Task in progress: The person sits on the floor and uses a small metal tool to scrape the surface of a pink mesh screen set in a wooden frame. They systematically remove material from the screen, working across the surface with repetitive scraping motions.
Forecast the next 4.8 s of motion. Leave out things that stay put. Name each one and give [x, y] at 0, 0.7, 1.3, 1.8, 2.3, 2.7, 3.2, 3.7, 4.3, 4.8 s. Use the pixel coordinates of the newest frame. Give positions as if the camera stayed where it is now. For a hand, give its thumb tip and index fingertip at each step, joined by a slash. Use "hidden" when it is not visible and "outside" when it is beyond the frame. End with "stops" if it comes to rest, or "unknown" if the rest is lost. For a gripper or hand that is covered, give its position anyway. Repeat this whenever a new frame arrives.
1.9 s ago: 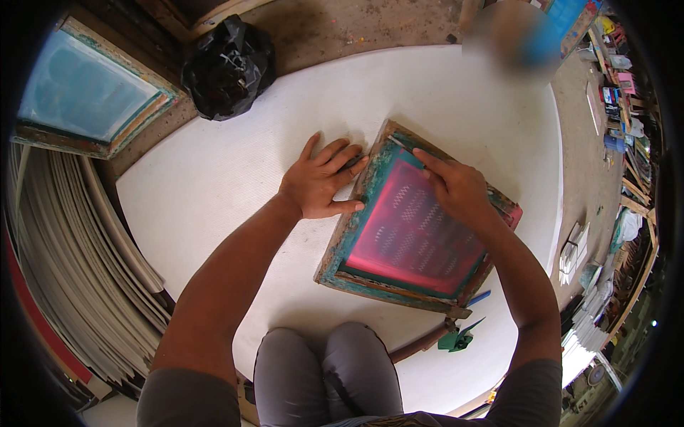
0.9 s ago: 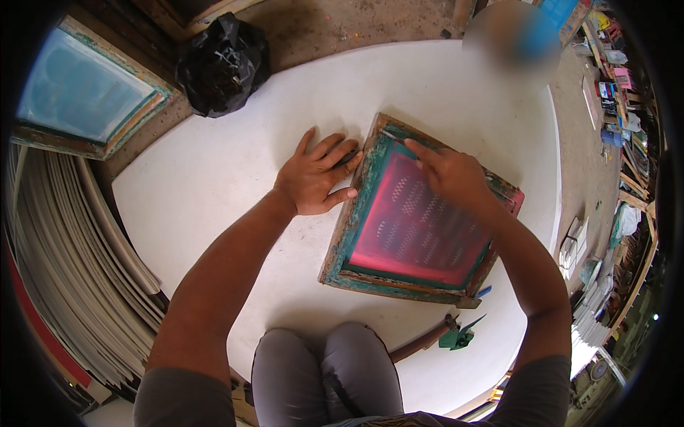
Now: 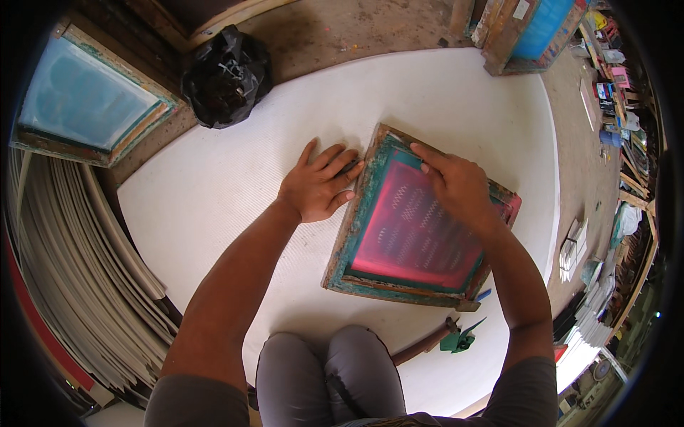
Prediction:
wooden frame with pink mesh screen: [418, 222] [418, 222] [427, 212] [427, 218] [394, 243] stops
red-handled scissors: [410, 147] [411, 145] [402, 142] [472, 137] [471, 175] [473, 178] [471, 175] [468, 176] [447, 176] [417, 164]
left hand: [353, 191]/[358, 164] [359, 198]/[360, 164] [358, 208]/[358, 163] [355, 212]/[360, 163] [357, 207]/[362, 155] [361, 203]/[366, 158] [358, 202]/[364, 156] [358, 206]/[364, 159] [356, 183]/[364, 161] unknown
right hand: [425, 167]/[416, 146] [428, 164]/[417, 145] [419, 164]/[410, 142] [470, 146]/[475, 149] [467, 180]/[473, 187] [467, 183]/[474, 190] [465, 181]/[472, 188] [463, 184]/[470, 189] [450, 187]/[454, 176] [429, 185]/[419, 162]

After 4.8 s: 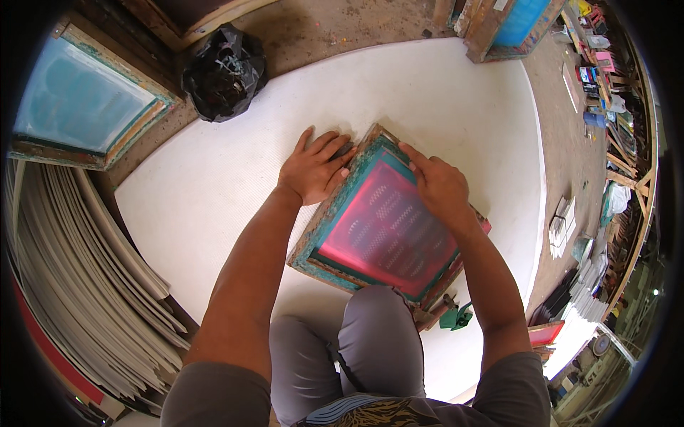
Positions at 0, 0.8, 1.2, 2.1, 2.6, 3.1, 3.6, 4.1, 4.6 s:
wooden frame with pink mesh screen: [386, 222] [386, 222] [386, 222] [391, 218] [393, 224] [406, 230] [409, 226] [398, 231] [406, 206]
red-handled scissors: [402, 148] [394, 143] [395, 144] [418, 157] [422, 173] [420, 176] [422, 162] [409, 160] [399, 138]
black pliers: [340, 150] [340, 150] [340, 150] [340, 150] [340, 150] [340, 150] [340, 150] [319, 146] [309, 141]
right hand: [414, 167]/[404, 146] [414, 166]/[400, 145] [411, 165]/[401, 147] [415, 169]/[419, 152] [418, 186]/[429, 175] [419, 185]/[429, 173] [421, 176]/[429, 163] [413, 175]/[417, 159] [406, 150]/[408, 135]

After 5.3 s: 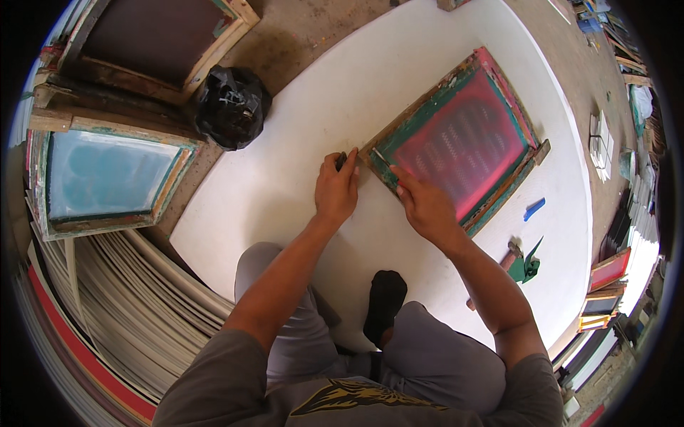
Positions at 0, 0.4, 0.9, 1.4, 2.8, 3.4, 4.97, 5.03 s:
wooden frame with pink mesh screen: [456, 147] [456, 147] [456, 147] [456, 147] [459, 150] [444, 167] [434, 186] [434, 186]
red-handled scissors: [390, 168] [393, 169] [384, 167] [384, 167] [408, 170] [404, 180] [360, 181] [361, 182]
black pliers: [341, 162] [339, 166] [340, 167] hidden [356, 168] [352, 193] [354, 208] [354, 208]
left hand: [356, 171]/[354, 149] [352, 174]/[352, 146] [356, 176]/[353, 150] [360, 175]/[354, 150] [363, 163]/[357, 148] [345, 157]/[336, 136] [346, 176]/[336, 154] [347, 178]/[336, 155]
right hand: [401, 188]/[395, 167] [403, 190]/[398, 170] [398, 190]/[392, 172] [396, 187]/[391, 171] [408, 182]/[412, 166] [397, 194]/[400, 198] [365, 203]/[366, 185] [366, 204]/[367, 185]

